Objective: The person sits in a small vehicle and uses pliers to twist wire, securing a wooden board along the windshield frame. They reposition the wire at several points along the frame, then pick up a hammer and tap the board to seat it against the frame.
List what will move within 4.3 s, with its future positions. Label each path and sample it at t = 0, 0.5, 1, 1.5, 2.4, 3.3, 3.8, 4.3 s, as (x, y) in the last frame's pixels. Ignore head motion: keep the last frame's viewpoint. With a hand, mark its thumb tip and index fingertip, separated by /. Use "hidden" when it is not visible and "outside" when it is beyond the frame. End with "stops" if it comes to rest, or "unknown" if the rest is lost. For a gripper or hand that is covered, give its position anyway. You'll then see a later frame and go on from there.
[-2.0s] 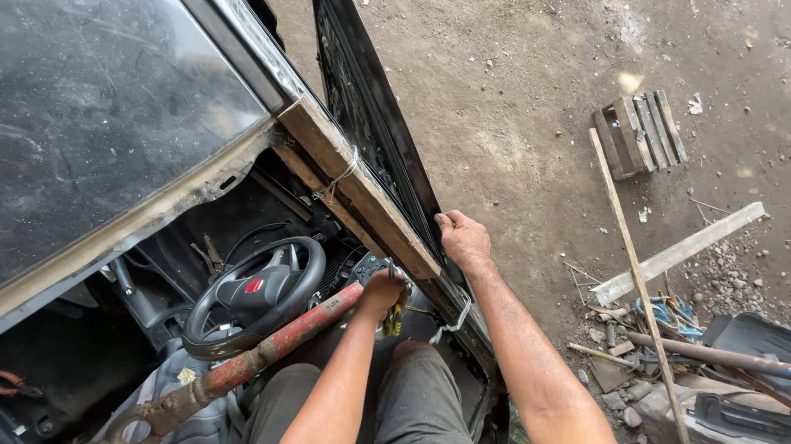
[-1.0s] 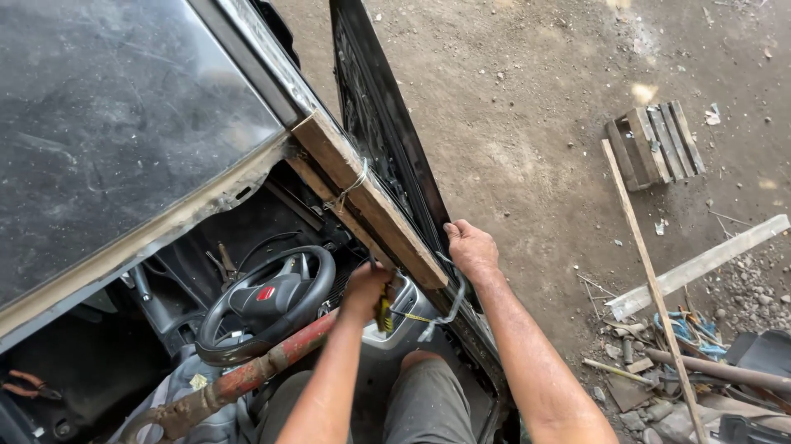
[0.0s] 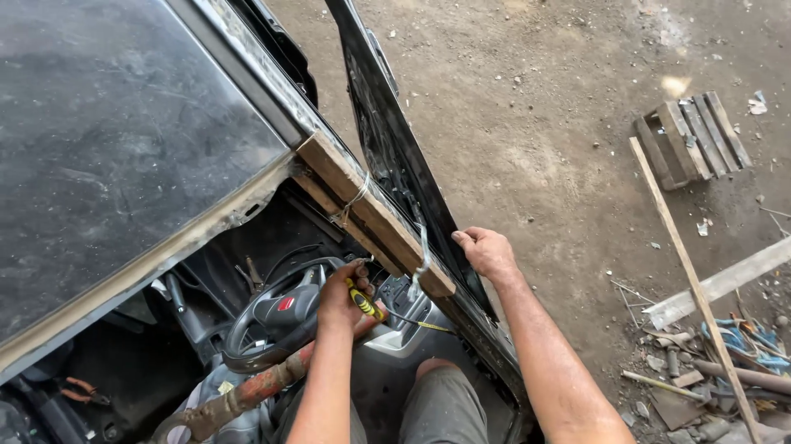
yellow and black pliers: (360, 297) (353, 298) (350, 311) (354, 318) (345, 312) (355, 301) (372, 279) (378, 290)
loop of silver wire: (421, 253) (420, 237) (419, 238) (406, 252) (397, 252) (408, 257) stops
black car door: (395, 138) (384, 133) (359, 130) (342, 131) stops
left hand: (354, 264)/(357, 265) (345, 265)/(351, 267) (346, 271)/(348, 271) (353, 278)/(352, 275) (361, 289)/(364, 282) (366, 279)/(362, 281) (383, 282)/(370, 280) (387, 289)/(375, 289)
right hand: (454, 235)/(460, 235) (454, 237)/(461, 241) (432, 242)/(422, 252) (392, 277)/(388, 288) (374, 266)/(388, 277) (381, 278)/(370, 283) (370, 276)/(366, 270) (379, 278)/(366, 289)

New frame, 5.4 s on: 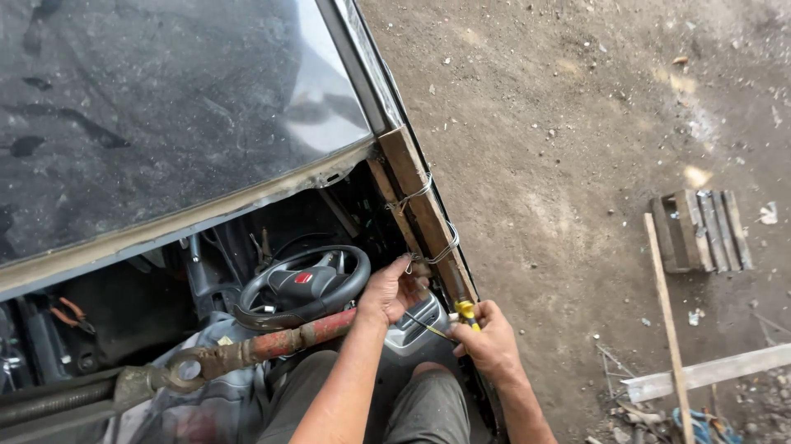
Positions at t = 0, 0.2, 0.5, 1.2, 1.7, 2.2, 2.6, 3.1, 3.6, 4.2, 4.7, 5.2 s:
yellow and black pliers: (466, 312) (465, 313) (461, 311) (459, 285) (457, 275) (443, 269) (444, 270) (431, 295) (411, 289) (419, 278) (426, 270) (423, 267)
loop of silver wire: (445, 249) (450, 249) (452, 254) (453, 256) (455, 254) (443, 255) (450, 254) (461, 259) (457, 257) (465, 251) (473, 244) (475, 249)
left hand: (406, 255)/(412, 261) (412, 255)/(423, 262) (416, 261)/(420, 263) (425, 261)/(427, 266) (430, 260)/(435, 266) (428, 262)/(432, 267) (427, 262)/(433, 266) (429, 269)/(422, 260) (430, 269)/(424, 259) (408, 280)/(403, 290) (419, 278)/(429, 289) (419, 283)/(423, 284)
right hand: (452, 328)/(462, 316) (463, 332)/(456, 317) (469, 333)/(455, 321) (461, 294)/(465, 300) (461, 277)/(467, 291) (443, 270)/(453, 283) (436, 285)/(453, 298) (410, 301)/(410, 295) (397, 290)/(389, 285) (418, 270)/(398, 276) (432, 254)/(420, 259) (433, 248)/(421, 252)

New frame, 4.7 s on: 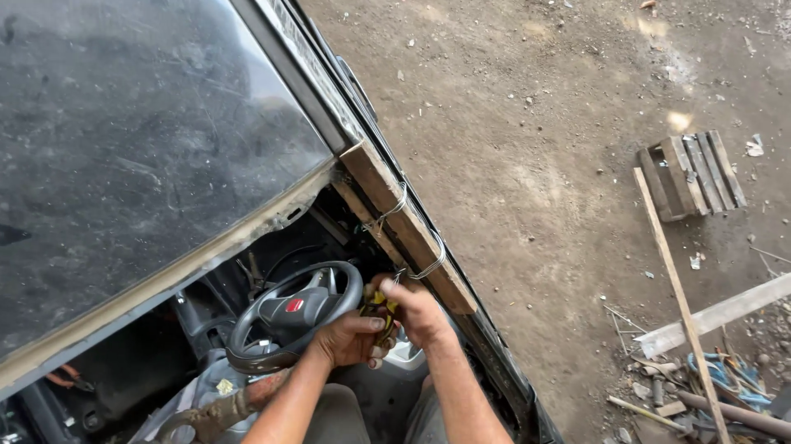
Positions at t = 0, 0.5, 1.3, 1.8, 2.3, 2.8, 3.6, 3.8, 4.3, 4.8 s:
yellow and black pliers: (383, 306) (381, 299) (371, 291) (370, 297) (373, 280) (367, 286) (359, 301) (359, 302) (376, 327) (384, 345)
left hand: (376, 318)/(392, 325) (378, 321)/(385, 319) (364, 314)/(368, 304) (375, 312)/(375, 302) (356, 275)/(370, 272) (345, 291)/(345, 281) (359, 342)/(337, 280) (349, 333)/(330, 289) (389, 371)/(357, 299) (368, 333)/(410, 384)
right hand: (384, 287)/(374, 294) (387, 275)/(376, 282) (377, 299)/(383, 291) (420, 290)/(407, 298) (417, 293)/(408, 301) (403, 311)/(385, 330) (374, 261)/(357, 280) (369, 269)/(353, 286) (393, 286)/(375, 303) (385, 297)/(373, 317)

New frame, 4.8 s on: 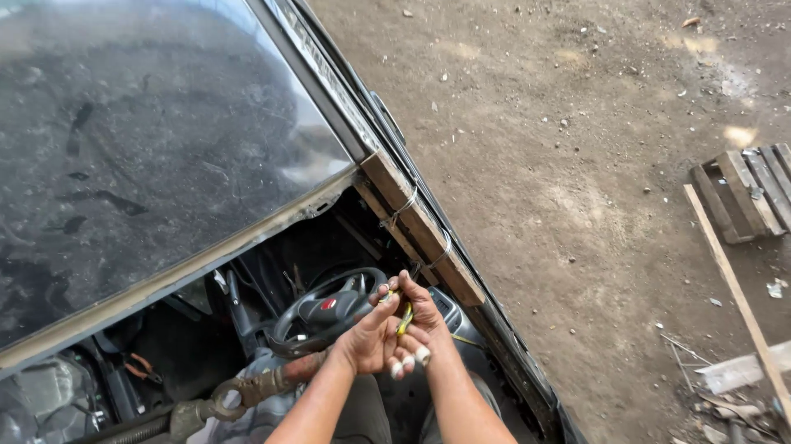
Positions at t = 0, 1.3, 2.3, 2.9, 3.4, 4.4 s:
yellow and black pliers: (400, 308) (431, 306) (452, 332) (434, 298) (425, 296) (425, 292)
loop of silver wire: (439, 253) (433, 263) (446, 272) (450, 260) stops
left hand: (387, 295)/(420, 341) (419, 318)/(458, 329) (450, 292)/(464, 304) (445, 301)/(440, 295) (437, 308)/(425, 297) (433, 302)/(428, 307)
right hand: (404, 272)/(394, 287) (416, 307)/(445, 318) (445, 316)/(441, 320) (424, 316)/(424, 316) (413, 316)/(404, 319) (386, 316)/(398, 305)

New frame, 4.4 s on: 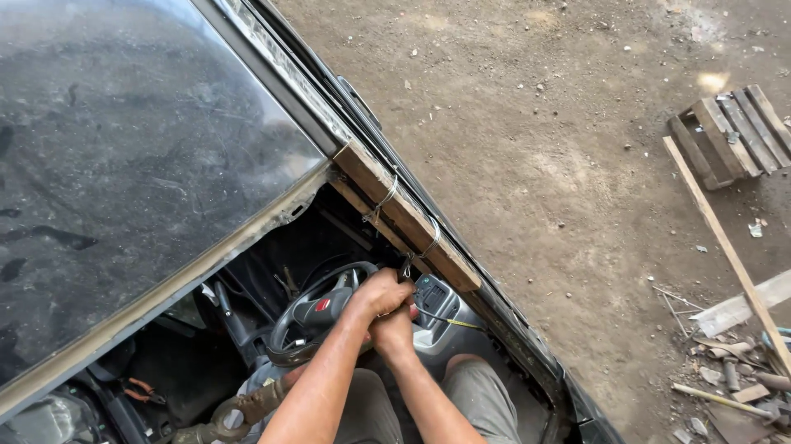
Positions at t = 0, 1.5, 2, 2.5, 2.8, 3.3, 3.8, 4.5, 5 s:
yellow and black pliers: (403, 279) hidden (387, 300) (377, 279) (388, 274) (386, 304) (383, 309) (389, 319) (392, 308)
loop of silver wire: (429, 244) (426, 241) (427, 245) (417, 249) (420, 243) (414, 244) (404, 246) (414, 257) (407, 249)
left hand: (411, 288)/(407, 294) (391, 290)/(387, 275) (401, 293)/(395, 298) (379, 286)/(386, 271) (392, 292)/(378, 283) (402, 290)/(393, 308) (399, 284)/(400, 302) (406, 299)/(403, 315) (403, 286)/(404, 303)
right hand: (366, 310)/(378, 295) (349, 293)/(350, 273) (366, 322)/(366, 314) (338, 285)/(332, 286) (356, 291)/(348, 298) (382, 314)/(364, 314) (380, 311)/(377, 294) (387, 313)/(373, 332) (367, 338)/(380, 309)

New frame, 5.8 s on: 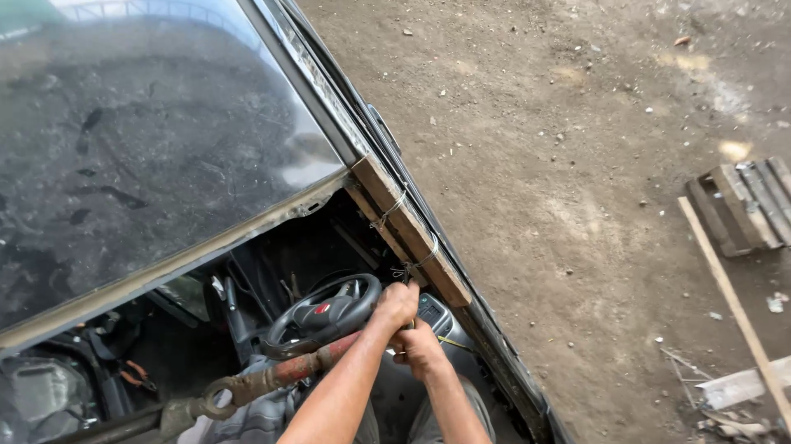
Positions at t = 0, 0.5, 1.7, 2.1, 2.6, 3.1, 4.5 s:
yellow and black pliers: (409, 314) (411, 309) (413, 305) (399, 315) (409, 321) hidden (416, 283)
left hand: (415, 280)/(406, 298) (424, 292)/(415, 307) (425, 287)/(431, 299) (425, 292)/(424, 303) (422, 297)/(423, 311) (415, 293)/(408, 292) (419, 308)/(405, 296)
right hand: (388, 336)/(394, 328) (392, 324)/(399, 329) (398, 317)/(398, 318) (416, 314)/(393, 319) (384, 331)/(401, 316) (377, 314)/(379, 309) (397, 310)/(388, 313)

